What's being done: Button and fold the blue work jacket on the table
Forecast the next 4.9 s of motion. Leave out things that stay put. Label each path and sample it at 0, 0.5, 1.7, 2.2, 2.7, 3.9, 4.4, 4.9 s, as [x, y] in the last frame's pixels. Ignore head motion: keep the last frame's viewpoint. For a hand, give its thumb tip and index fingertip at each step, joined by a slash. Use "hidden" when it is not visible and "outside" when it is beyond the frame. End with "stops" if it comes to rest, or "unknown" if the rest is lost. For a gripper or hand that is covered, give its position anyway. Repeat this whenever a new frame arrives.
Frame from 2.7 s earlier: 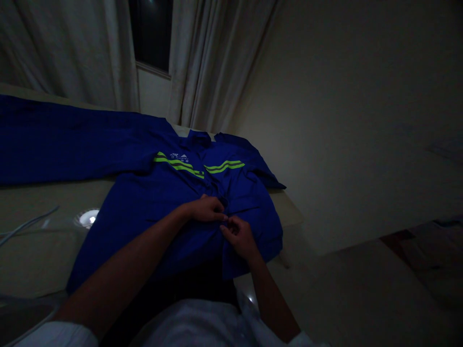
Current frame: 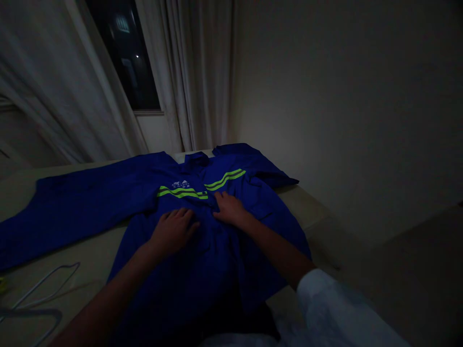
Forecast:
blue work jacket with neon stripes: [206, 231] [205, 228] [211, 214] [210, 215] [210, 210] [207, 220] [210, 217] [211, 219]
left hand: [196, 225]/[195, 217] [197, 202]/[200, 202] [191, 167]/[187, 163] [197, 165]/[190, 169] [198, 168]/[198, 166] [204, 202]/[214, 194] [207, 201]/[215, 195] [208, 199]/[212, 195]
right hand: [215, 214]/[215, 201] [215, 216]/[210, 204] [211, 241]/[207, 231] unknown

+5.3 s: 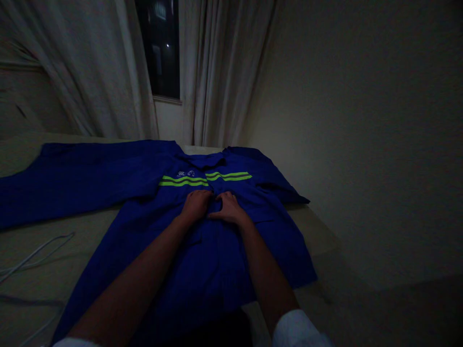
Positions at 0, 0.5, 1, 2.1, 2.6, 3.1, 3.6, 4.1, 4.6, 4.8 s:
right hand: [211, 214]/[216, 200] [226, 196]/[225, 197] [220, 198]/[219, 194] [217, 190]/[216, 194] [216, 194]/[216, 192] [216, 196]/[215, 194] stops

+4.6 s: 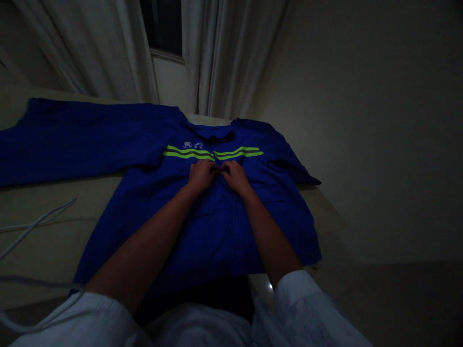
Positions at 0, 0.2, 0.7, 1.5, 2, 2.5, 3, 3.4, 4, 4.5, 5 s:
left hand: [217, 170]/[218, 170] [215, 171]/[218, 172] [217, 172]/[218, 172] [219, 169]/[220, 168] [217, 167]/[217, 166] [219, 173]/[222, 166] [224, 191]/[223, 191] [219, 194]/[223, 195] stops
right hand: [223, 173]/[220, 170] [221, 172]/[219, 172] [222, 170]/[221, 171] [223, 165]/[222, 168] [220, 168]/[220, 165] [221, 196]/[223, 185] [239, 194]/[232, 188] [233, 193]/[231, 192] [231, 192]/[227, 191] [230, 194]/[226, 195] [226, 196]/[225, 193]

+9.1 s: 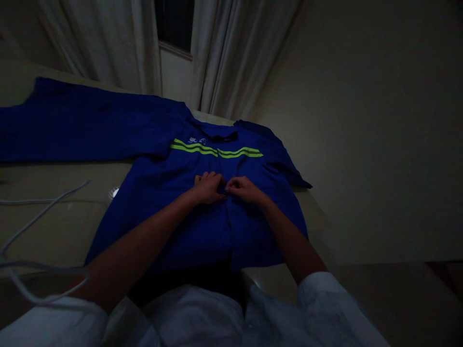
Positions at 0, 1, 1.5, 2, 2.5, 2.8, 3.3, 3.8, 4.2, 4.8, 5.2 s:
left hand: [225, 197]/[222, 185] [225, 190]/[224, 187] [227, 188]/[223, 187] [225, 189]/[224, 188] [225, 188]/[222, 187] [227, 190]/[226, 188] [229, 222]/[228, 217] [228, 225]/[232, 221] [228, 223]/[233, 221] [225, 223]/[230, 224] [221, 222]/[226, 222]
right hand: [225, 189]/[227, 191] [226, 185]/[228, 187] [226, 183]/[229, 185] [226, 183]/[229, 184] [223, 194]/[228, 190] [237, 222]/[231, 217] [239, 225]/[239, 220] [237, 222]/[235, 224] [237, 220]/[235, 226] [236, 226]/[234, 226] [233, 227]/[229, 223]

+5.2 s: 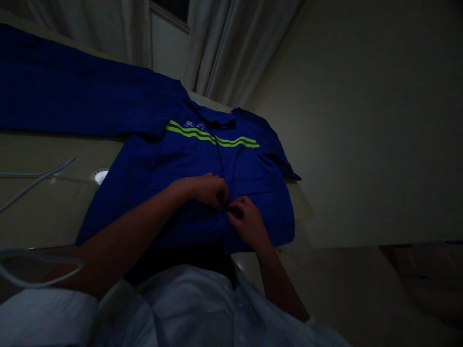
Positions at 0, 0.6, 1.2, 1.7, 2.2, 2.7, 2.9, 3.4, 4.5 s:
right hand: [228, 212]/[225, 209] [225, 215]/[228, 209] [233, 208]/[229, 210] [235, 204]/[231, 209] [231, 209]/[229, 207] [227, 206]/[227, 206] [226, 205]/[227, 206] [226, 206]/[230, 206] [230, 204]/[227, 205]

